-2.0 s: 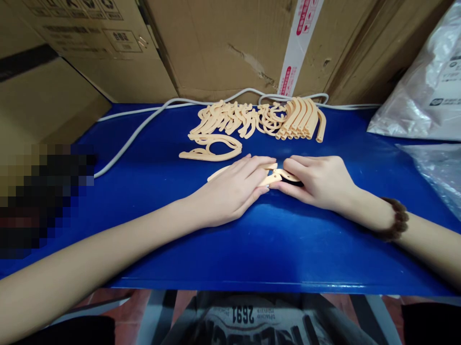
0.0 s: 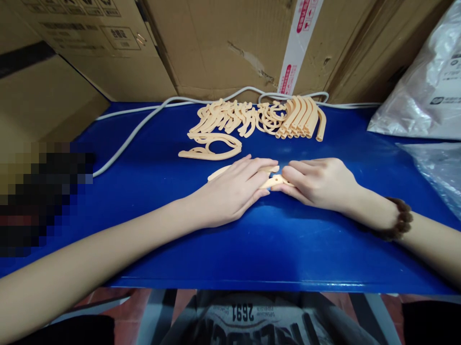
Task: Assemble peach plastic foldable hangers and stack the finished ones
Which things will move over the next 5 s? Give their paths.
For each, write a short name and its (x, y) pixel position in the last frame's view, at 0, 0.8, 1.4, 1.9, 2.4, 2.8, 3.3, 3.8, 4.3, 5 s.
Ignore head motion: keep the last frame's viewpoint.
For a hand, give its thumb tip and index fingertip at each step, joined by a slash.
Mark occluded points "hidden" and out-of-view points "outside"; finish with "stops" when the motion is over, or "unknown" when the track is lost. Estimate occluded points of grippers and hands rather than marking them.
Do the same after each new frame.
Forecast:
peach plastic foldable hanger: (256, 177) (256, 178) (256, 180) (257, 184) (259, 188) (258, 187) (258, 186) (257, 184) (256, 183) (265, 195)
left hand: (269, 192)/(278, 177) (270, 192)/(278, 176) (269, 195)/(276, 183) (269, 201)/(271, 194) (269, 205)/(272, 202) (270, 204)/(273, 198) (269, 202)/(274, 195) (270, 197)/(274, 190) (271, 196)/(276, 187) (258, 186)/(264, 182)
right hand: (275, 186)/(293, 182) (276, 186)/(299, 181) (274, 190)/(296, 183) (276, 197)/(294, 190) (276, 204)/(295, 197) (275, 201)/(292, 195) (275, 200)/(293, 193) (274, 197)/(294, 191) (274, 194)/(296, 189) (289, 230)/(311, 216)

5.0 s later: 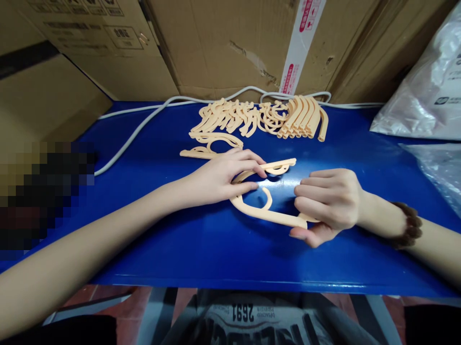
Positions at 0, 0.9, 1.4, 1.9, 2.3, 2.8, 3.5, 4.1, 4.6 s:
peach plastic foldable hanger: (267, 195) (279, 181) (276, 189) (270, 199) (269, 198) (260, 187) (260, 170) (260, 168) (258, 166)
left hand: (259, 186)/(266, 181) (267, 173)/(273, 186) (272, 187)/(279, 185) (267, 197)/(274, 191) (269, 192)/(268, 180) (262, 162)/(253, 158) (261, 158)/(252, 154) (259, 156)/(251, 152) (256, 150)/(247, 148)
right hand: (291, 230)/(312, 216) (320, 152)/(333, 179) (304, 167)/(328, 184) (294, 190)/(321, 199) (298, 196)/(322, 200) (276, 227)/(292, 209) (270, 198)/(276, 160) (275, 186)/(282, 174) (276, 185)/(280, 173)

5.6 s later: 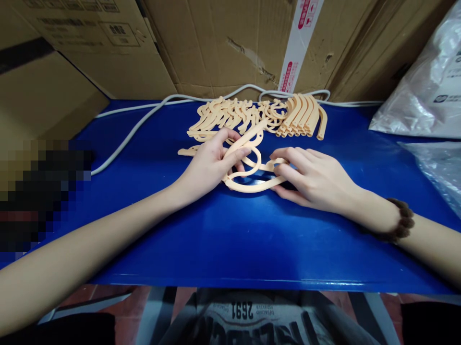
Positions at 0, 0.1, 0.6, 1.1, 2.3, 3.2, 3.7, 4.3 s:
peach plastic foldable hanger: (256, 164) (257, 164) (257, 165) (257, 165) (252, 163) (259, 170) (260, 171) (264, 170)
left hand: (252, 149)/(244, 146) (254, 150)/(245, 146) (256, 150)/(245, 148) (256, 152)/(247, 149) (247, 144)/(239, 145) (256, 158)/(253, 155) (257, 163)/(253, 157) (262, 167)/(261, 160)

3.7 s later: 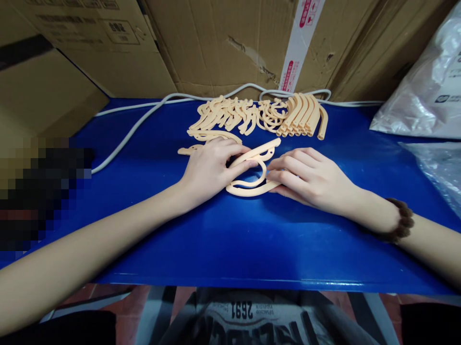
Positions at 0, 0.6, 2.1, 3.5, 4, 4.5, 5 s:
peach plastic foldable hanger: (261, 171) (265, 170) (273, 180) (266, 183) (263, 188) (261, 188) (264, 183)
left hand: (258, 163)/(253, 157) (263, 167)/(261, 159) (260, 177)/(263, 174) (272, 202)/(269, 169) (263, 182)/(261, 168) (259, 177)/(263, 167) (269, 204)/(270, 160)
right hand: (272, 188)/(269, 176) (275, 184)/(275, 171) (287, 165)/(275, 161) (271, 205)/(287, 183) (276, 214)/(287, 182) (271, 206)/(276, 192) (270, 204)/(282, 188)

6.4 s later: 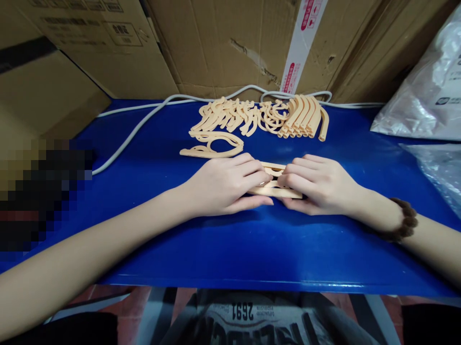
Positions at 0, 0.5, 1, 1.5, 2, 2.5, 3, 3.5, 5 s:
peach plastic foldable hanger: (268, 183) (263, 185) (259, 188) (258, 190) (258, 190) (259, 189) (259, 188) (258, 187) (265, 182)
left hand: (273, 202)/(267, 182) (265, 186)/(262, 178) (268, 187)/(255, 180) (269, 190)/(258, 178) (268, 187)/(259, 177) (266, 182)/(262, 178) (265, 183)/(261, 174) (261, 182)/(260, 173) (265, 194)/(271, 177)
right hand: (279, 196)/(282, 189) (277, 200)/(284, 196) (273, 206)/(276, 196) (276, 210)/(279, 208) (274, 210)/(277, 206) (275, 208)/(283, 202) (276, 211)/(281, 207) (269, 210)/(273, 187) (276, 193)/(278, 176)

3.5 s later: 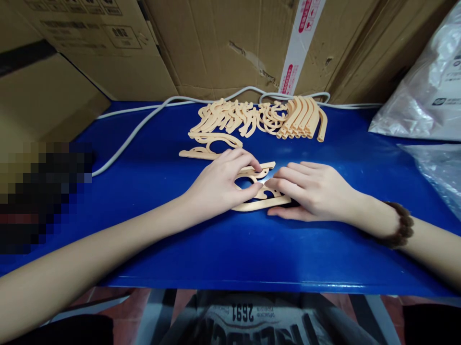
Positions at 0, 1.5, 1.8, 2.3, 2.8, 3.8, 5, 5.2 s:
peach plastic foldable hanger: (257, 188) (264, 183) (259, 171) (255, 170) (279, 201) (267, 208) (212, 141) (212, 142)
left hand: (260, 183)/(259, 174) (264, 195)/(270, 178) (266, 170)/(265, 163) (251, 157)/(247, 172) (262, 196)/(249, 201) (264, 235)/(272, 186) (219, 152)/(221, 124) (217, 153)/(223, 126)
right hand: (269, 211)/(272, 188) (275, 194)/(276, 177) (275, 184)/(273, 152) (273, 178)/(277, 137) (284, 164)/(279, 153) (286, 158)/(283, 161) (277, 177)/(277, 181) (278, 179)/(277, 182)

